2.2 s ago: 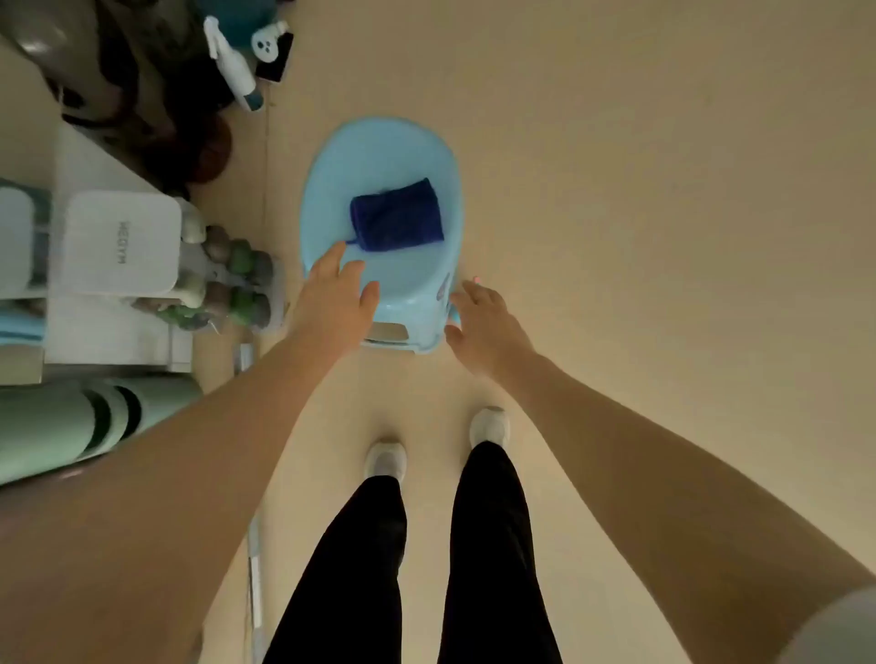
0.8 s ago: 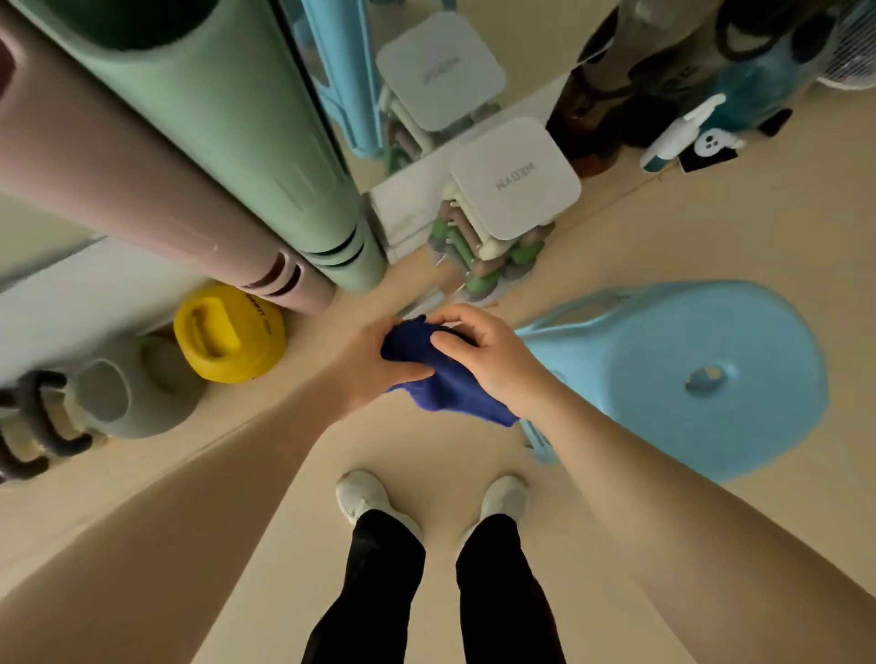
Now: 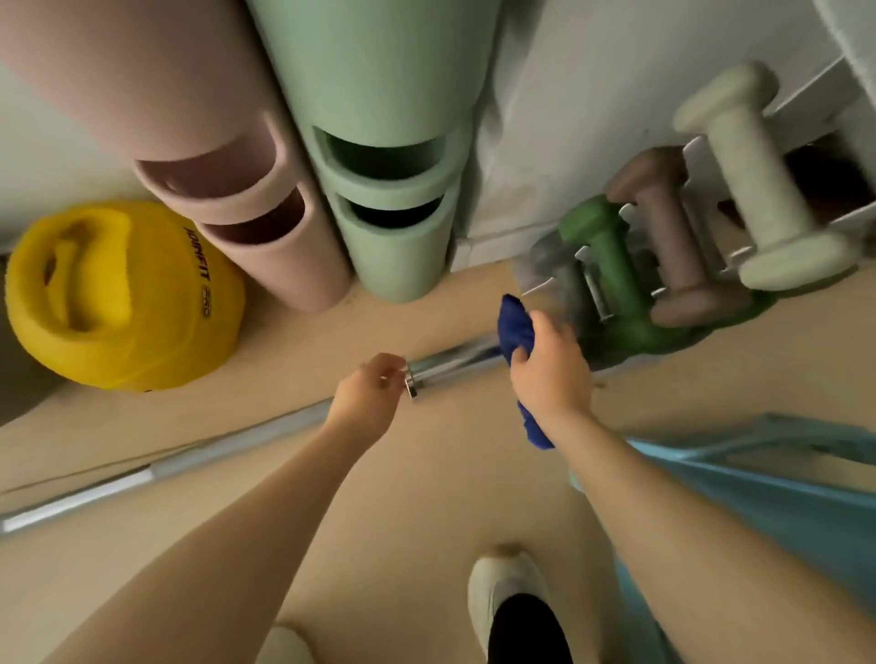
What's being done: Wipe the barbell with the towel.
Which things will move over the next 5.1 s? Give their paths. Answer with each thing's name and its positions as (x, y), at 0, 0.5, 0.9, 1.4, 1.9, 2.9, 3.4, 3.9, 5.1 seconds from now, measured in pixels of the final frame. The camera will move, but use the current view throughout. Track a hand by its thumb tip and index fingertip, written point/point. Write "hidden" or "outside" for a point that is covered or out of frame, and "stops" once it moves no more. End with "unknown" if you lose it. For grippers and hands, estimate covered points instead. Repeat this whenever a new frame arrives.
dark blue towel: (520, 359) (435, 341) (433, 356) (461, 342) (450, 343) (480, 335) (442, 348) (513, 339) (473, 361)
steel barbell: (79, 498) (109, 483) (107, 482) (104, 482) (114, 478) (120, 492) (115, 484) stops
left hand: (400, 371)/(401, 363) (419, 391)/(397, 346) (417, 388)/(397, 348) (412, 381)/(394, 345) (415, 382)/(398, 345) (420, 396)/(401, 357) (416, 382)/(398, 355) (410, 382)/(426, 342) (411, 373)/(401, 334)
right hand: (527, 347)/(525, 328) (430, 360)/(432, 342) (437, 344)/(445, 342) (431, 363)/(444, 350) (446, 379)/(450, 366) (441, 359)/(454, 359) (424, 385)/(426, 368) (510, 353)/(511, 340) (473, 346)/(473, 324)

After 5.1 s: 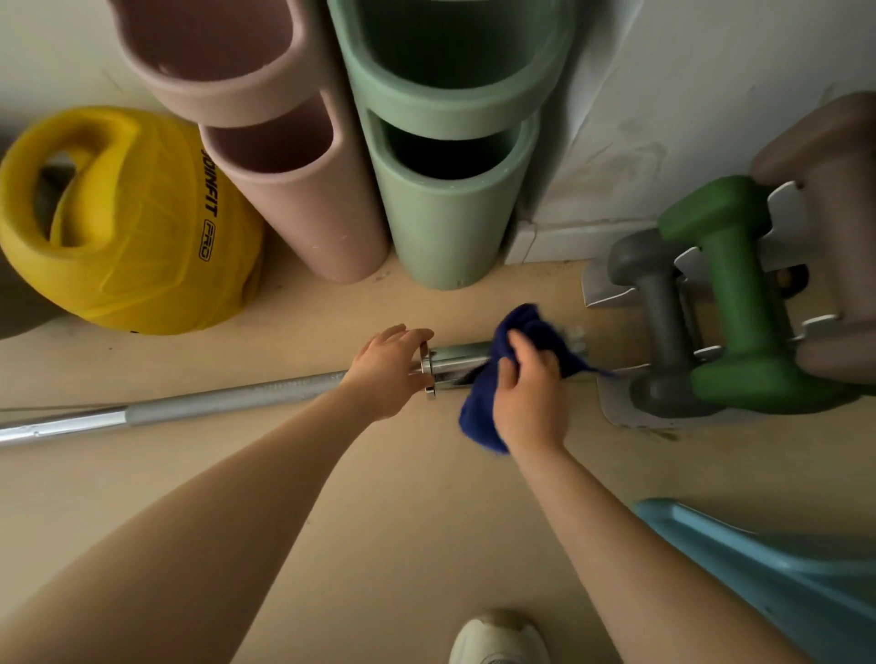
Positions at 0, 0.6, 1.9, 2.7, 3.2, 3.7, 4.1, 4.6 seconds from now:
dark blue towel: (509, 372) (470, 348) (405, 379) (349, 404) (358, 424) (315, 415) (292, 440) (234, 456)
steel barbell: (60, 426) (53, 431) (27, 433) (39, 443) (38, 442) (40, 442) (47, 444) (64, 454)
left hand: (432, 372)/(429, 324) (435, 381)/(431, 321) (315, 392)/(316, 347) (305, 407)/(303, 384) (302, 404)/(301, 383) (295, 400)/(300, 380) (217, 433)/(213, 376) (148, 442)/(146, 403)
right hand: (514, 354)/(518, 328) (459, 380)/(451, 353) (385, 391)/(377, 355) (341, 405)/(331, 367) (359, 390)/(364, 366) (310, 415)/(305, 373) (298, 417)/(286, 375) (230, 426)/(230, 404)

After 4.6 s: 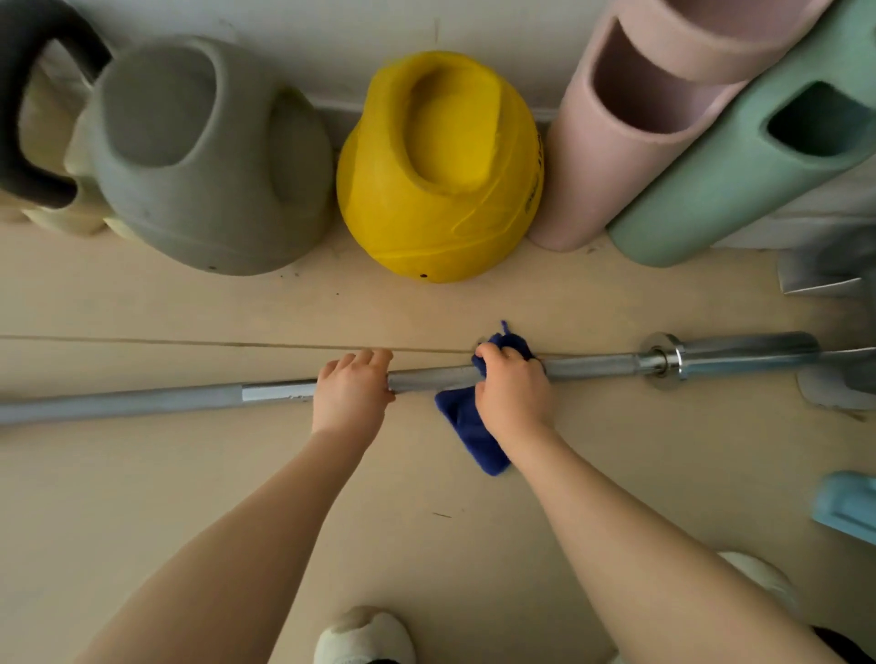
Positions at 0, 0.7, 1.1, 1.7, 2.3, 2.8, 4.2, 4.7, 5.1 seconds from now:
dark blue towel: (482, 404) (424, 414) (458, 396) (540, 366) (602, 372) (571, 344) (491, 359) (477, 387) (457, 418)
steel barbell: (318, 390) (320, 390) (321, 380) (319, 365) (322, 371) (323, 367) (323, 346) (314, 383) (316, 424)
left hand: (391, 385)/(385, 349) (385, 379)/(382, 335) (387, 364)/(388, 359) (446, 371)/(484, 328) (464, 364)/(497, 331) (467, 358)/(498, 321) (370, 365)/(383, 315) (369, 375)/(381, 360) (367, 415)/(375, 403)
right hand: (482, 376)/(472, 355) (443, 380)/(421, 354) (487, 365)/(465, 326) (547, 367)/(549, 325) (635, 356)/(626, 318) (584, 370)/(564, 326) (495, 341)/(481, 305) (476, 355)/(472, 338) (467, 400)/(446, 386)

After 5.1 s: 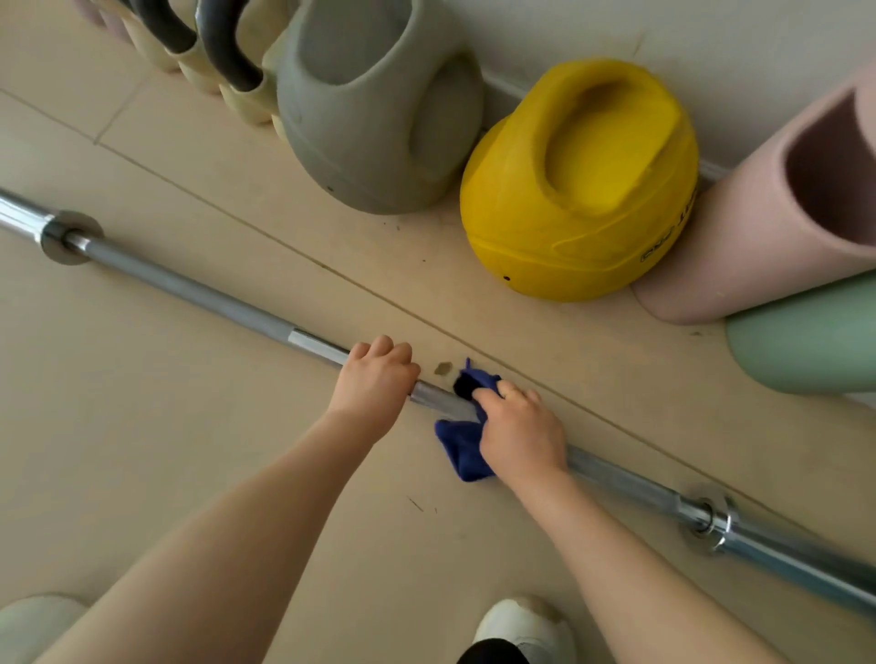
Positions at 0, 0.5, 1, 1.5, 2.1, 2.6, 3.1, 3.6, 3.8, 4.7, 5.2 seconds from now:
dark blue towel: (472, 424) (575, 473) (448, 418) (366, 378) (336, 365) (386, 388) (409, 368) (404, 346) (346, 311) (391, 350) (343, 318)
steel barbell: (349, 363) (345, 364) (353, 365) (355, 363) (355, 368) (359, 354) (363, 339) (370, 321) stops
left hand: (395, 379)/(408, 372) (394, 377)/(413, 372) (392, 379)/(409, 351) (278, 339)/(299, 317) (278, 330)/(289, 315) (288, 320)/(304, 305) (295, 302)/(316, 276) (267, 317)/(287, 308) (277, 314)/(287, 301) (300, 288)/(314, 279) (232, 265)/(253, 236)
right hand: (490, 414)/(478, 391) (622, 447)/(600, 435) (434, 411)/(435, 371) (354, 363)/(358, 332) (311, 344)/(322, 324) (394, 378)/(398, 360) (369, 368)/(390, 315) (383, 334)/(401, 295) (337, 327)/(342, 276) (432, 350)/(451, 318) (369, 293)/(385, 289)

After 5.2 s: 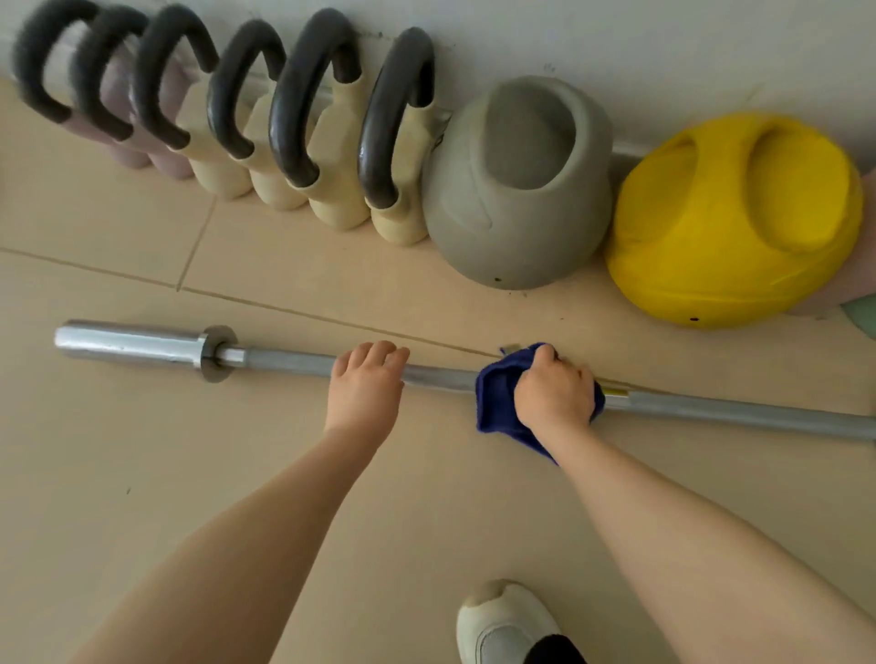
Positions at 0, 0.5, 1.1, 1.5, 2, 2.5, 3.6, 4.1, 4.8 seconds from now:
dark blue towel: (517, 397) (492, 397) (463, 395) (448, 386) (386, 375) (266, 387) (287, 384) (378, 410) (414, 412)
steel barbell: (561, 392) (564, 404) (559, 403) (549, 407) (530, 405) (491, 405) (482, 402) (528, 412) (546, 417)
left hand: (394, 377)/(402, 342) (345, 412)/(359, 358) (346, 406)/(361, 358) (335, 388)/(367, 362) (270, 375)/(287, 335) (217, 406)/(234, 358) (222, 392)/(257, 372) (328, 389)/(353, 362) (343, 396)/(359, 380)
right hand: (544, 367)/(548, 357) (477, 377)/(487, 369) (419, 370)/(422, 357) (435, 377)/(438, 361) (383, 366)/(390, 344) (226, 360)/(242, 350) (290, 393)/(288, 366) (420, 387)/(423, 383) (423, 388)/(421, 372)

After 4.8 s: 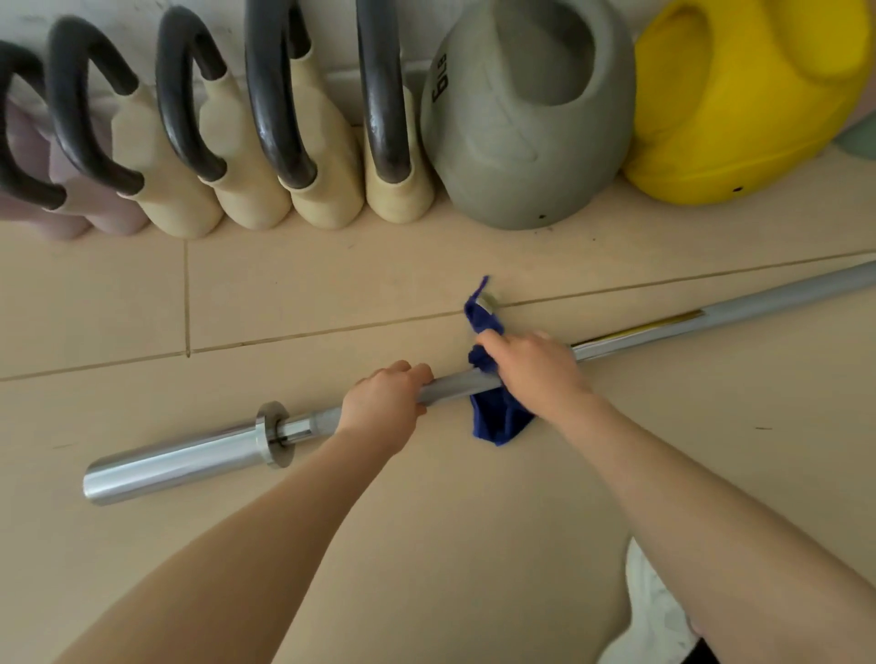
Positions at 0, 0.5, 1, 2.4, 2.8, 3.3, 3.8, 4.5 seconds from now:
dark blue towel: (498, 383) (511, 372) (501, 365) (340, 398) (403, 377) (460, 358) (559, 322) (494, 364)
steel barbell: (641, 335) (639, 337) (638, 351) (599, 336) (601, 337) (625, 333) (638, 321) (632, 305)
left hand: (422, 396)/(429, 374) (423, 397)/(427, 367) (395, 415)/(399, 354) (300, 439)/(282, 377) (274, 429)/(300, 392) (340, 412)/(353, 384) (403, 380)/(428, 347) (394, 364)/(419, 335)
right hand: (500, 356)/(488, 342) (527, 355)/(523, 336) (470, 371)/(469, 353) (355, 383)/(357, 369) (437, 380)/(423, 354) (489, 371)/(481, 335) (578, 353)/(580, 304) (513, 343)/(524, 320)

